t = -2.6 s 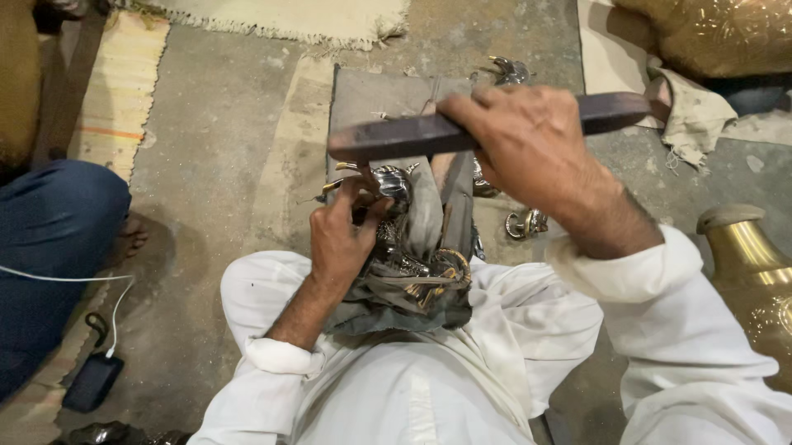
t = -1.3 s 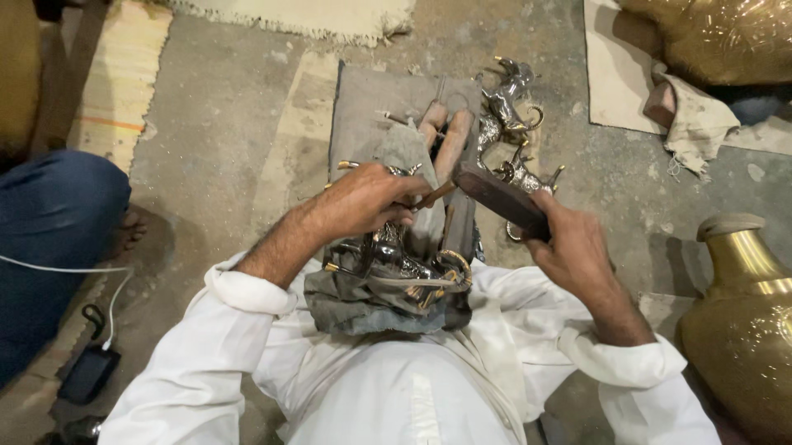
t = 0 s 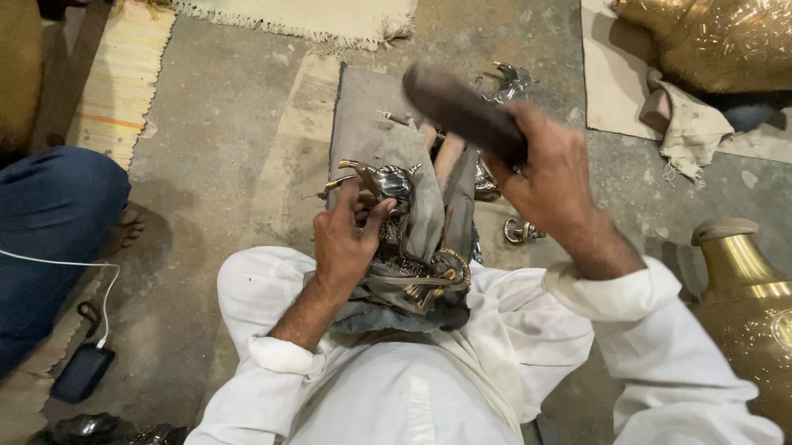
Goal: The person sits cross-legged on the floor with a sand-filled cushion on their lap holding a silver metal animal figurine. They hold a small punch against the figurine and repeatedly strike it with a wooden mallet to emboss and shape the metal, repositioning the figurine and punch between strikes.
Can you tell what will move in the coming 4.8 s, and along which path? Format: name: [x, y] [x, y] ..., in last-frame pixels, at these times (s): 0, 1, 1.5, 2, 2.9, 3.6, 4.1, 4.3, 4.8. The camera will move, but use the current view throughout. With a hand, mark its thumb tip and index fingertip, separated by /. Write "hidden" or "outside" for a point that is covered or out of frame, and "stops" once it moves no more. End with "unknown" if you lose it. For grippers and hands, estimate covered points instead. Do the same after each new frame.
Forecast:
dark wooden mallet bar: [489, 129] [532, 137] [522, 190] [514, 209] [511, 132] [547, 149] [540, 159] [534, 173] [531, 228]
small metal punch: [369, 185] [402, 162] [432, 179] [381, 167] [385, 184] [412, 168] [425, 176] [428, 179] [453, 201]
left hand: [390, 200]/[371, 185] [408, 195]/[394, 168] [415, 208]/[425, 178] [396, 197]/[379, 177] [396, 204]/[384, 185] [408, 201]/[400, 173] [414, 207]/[411, 182] [418, 206]/[419, 178] [421, 220]/[438, 200]
right hand: [487, 147]/[494, 114] [532, 152]/[508, 122] [532, 218]/[530, 184] [522, 234]/[521, 201] [508, 140]/[483, 116] [547, 159]/[528, 123] [536, 195]/[547, 160] [529, 204]/[540, 173] [518, 249]/[530, 212]

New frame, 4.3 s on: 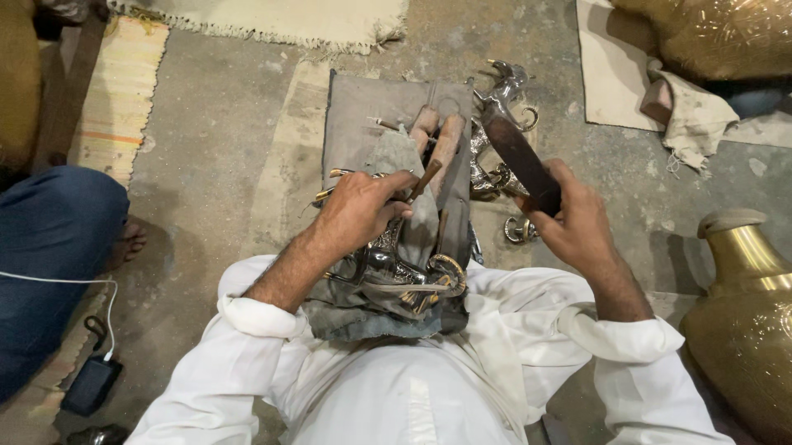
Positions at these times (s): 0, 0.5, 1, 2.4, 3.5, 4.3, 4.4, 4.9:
dark wooden mallet bar: [530, 173] [529, 228] [516, 174] [524, 209] [511, 162] [494, 257] [489, 268] [476, 203]
small metal punch: [422, 183] [448, 204] [395, 180] [439, 194] [398, 189] [343, 190] [352, 201] [347, 221]
left hand: [413, 210]/[413, 182] [417, 224]/[434, 204] [400, 207]/[386, 188] [414, 222]/[427, 197] [397, 211]/[391, 191] [363, 222]/[355, 201] [371, 228]/[361, 208] [371, 233]/[350, 217]
right hand: [525, 205]/[536, 172] [517, 250]/[528, 212] [513, 195]/[531, 176] [525, 235]/[534, 202] [516, 178]/[502, 143] [473, 278]/[476, 263] [469, 284]/[472, 267] [476, 213]/[480, 184]

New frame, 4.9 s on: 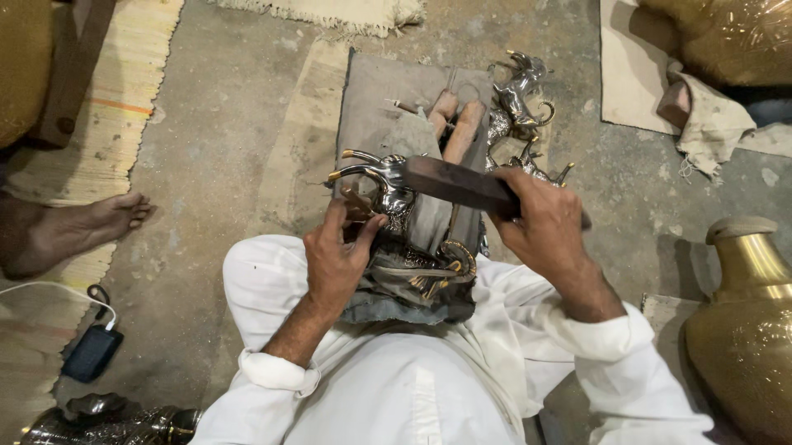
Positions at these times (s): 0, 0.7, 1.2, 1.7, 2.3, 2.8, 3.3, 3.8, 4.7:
dark wooden mallet bar: [489, 193] [517, 149] [529, 190] [556, 202] [525, 225] [532, 228] [570, 221] [513, 237] [489, 214]
small metal punch: [358, 204] [391, 196] [422, 202] [424, 205] [431, 207] [435, 214] [436, 220] [366, 188] [369, 203]
left hand: [381, 217]/[361, 200] [397, 216]/[389, 187] [404, 228]/[415, 203] [404, 230]/[411, 210] [406, 231]/[417, 208] [414, 235]/[429, 212] [415, 237]/[427, 216] [388, 216]/[379, 192] [390, 219]/[370, 200]
right hand: [488, 203]/[495, 174] [521, 167]/[504, 130] [536, 217]/[537, 185] [535, 219]/[557, 203] [534, 244]/[531, 211] [522, 238]/[543, 220] [542, 235]/[564, 215] [498, 262]/[505, 239] [493, 237]/[493, 201]

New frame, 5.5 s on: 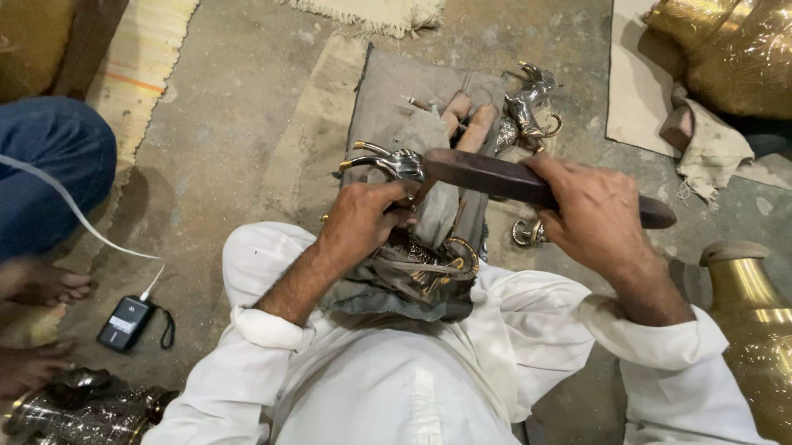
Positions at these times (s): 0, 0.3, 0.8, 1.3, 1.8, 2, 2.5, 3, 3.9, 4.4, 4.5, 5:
dark wooden mallet bar: [538, 187] [547, 200] [530, 241] [532, 241] [524, 225] [509, 197] [532, 178] [548, 230] [551, 239] [506, 215] [518, 194] [538, 211]
small metal punch: [421, 194] [439, 201] [448, 214] [444, 220] [392, 196] [388, 197] [424, 196] [447, 213] [446, 219] [394, 197] [392, 200] [434, 201]
left hand: [410, 217]/[414, 192] [420, 225]/[428, 202] [422, 230]/[434, 215] [423, 232]/[431, 214] [401, 213]/[391, 194] [401, 215]/[387, 197] [414, 220]/[420, 192] [423, 232]/[436, 215] [421, 232]/[439, 214] [401, 218]/[394, 197] [400, 218]/[391, 201] [417, 223]/[424, 202]
right hand: [540, 204]/[532, 167] [539, 222]/[553, 198] [525, 256]/[531, 227] [523, 254]/[537, 233] [525, 245]/[533, 216] [519, 213]/[522, 180] [542, 196]/[533, 160] [529, 241]/[544, 219] [531, 251]/[550, 232] [503, 227]/[514, 201] [507, 200]/[529, 175] [544, 232]/[540, 194]

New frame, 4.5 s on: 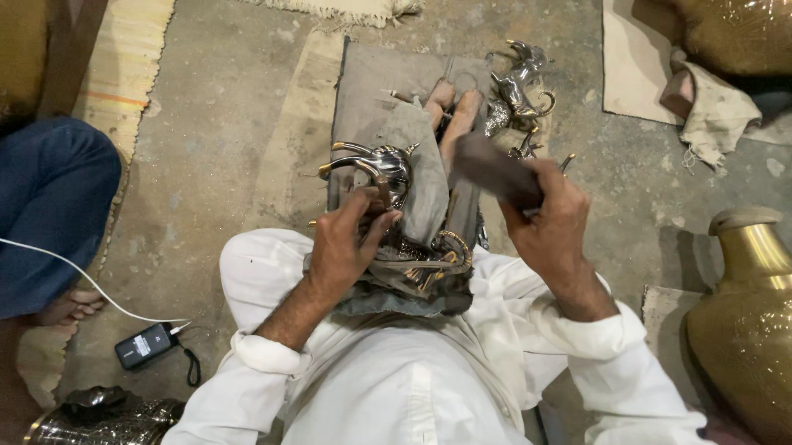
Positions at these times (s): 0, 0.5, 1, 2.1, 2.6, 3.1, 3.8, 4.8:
dark wooden mallet bar: [510, 179] [534, 195] [514, 240] [511, 223] [515, 165] [524, 213] [512, 234] [507, 181]
small metal punch: [382, 197] [426, 193] [438, 207] [392, 196] [405, 194] [431, 199] [444, 209] [388, 206]
left hand: [393, 214]/[381, 198] [410, 218]/[416, 195] [415, 229]/[427, 204] [397, 215]/[385, 191] [401, 215]/[399, 192] [417, 225]/[420, 202] [418, 234]/[432, 209] [399, 222]/[393, 204]
right hand: [500, 187]/[520, 159] [541, 216]/[535, 177] [520, 262]/[525, 226] [509, 244]/[519, 215] [530, 185]/[520, 151] [536, 231]/[533, 206] [511, 255]/[521, 227] [504, 184]/[494, 159]

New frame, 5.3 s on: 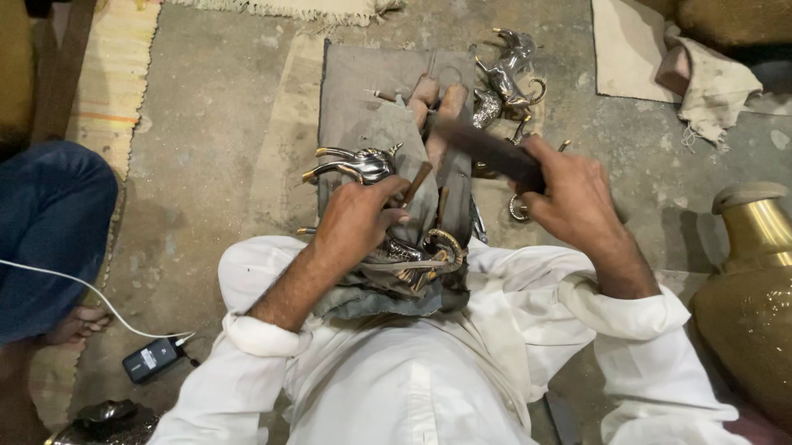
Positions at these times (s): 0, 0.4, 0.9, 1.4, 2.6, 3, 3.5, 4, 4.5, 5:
dark wooden mallet bar: [520, 164] [515, 206] [511, 236] [507, 288] [523, 194] [513, 100] [504, 88] [512, 78] [512, 99] [533, 93]
small metal punch: [416, 184] [433, 196] [431, 195] [306, 191] [372, 139] [392, 137] [383, 141] [397, 137] [397, 150] [390, 144]
left hand: [408, 215]/[406, 185] [412, 224]/[420, 196] [412, 222]/[425, 195] [331, 218]/[323, 197] [387, 170]/[368, 147] [396, 170]/[387, 144] [394, 171]/[377, 145] [401, 167]/[394, 141] [398, 175]/[389, 149] [399, 172]/[382, 151]
right hand: [525, 191]/[521, 157] [520, 234]/[526, 205] [510, 263]/[523, 239] [487, 294]/[491, 285] [507, 219]/[514, 196] [514, 123]/[496, 78] [516, 119]/[514, 76] [531, 121]/[526, 77] [531, 120]/[515, 86] [540, 104]/[533, 71]

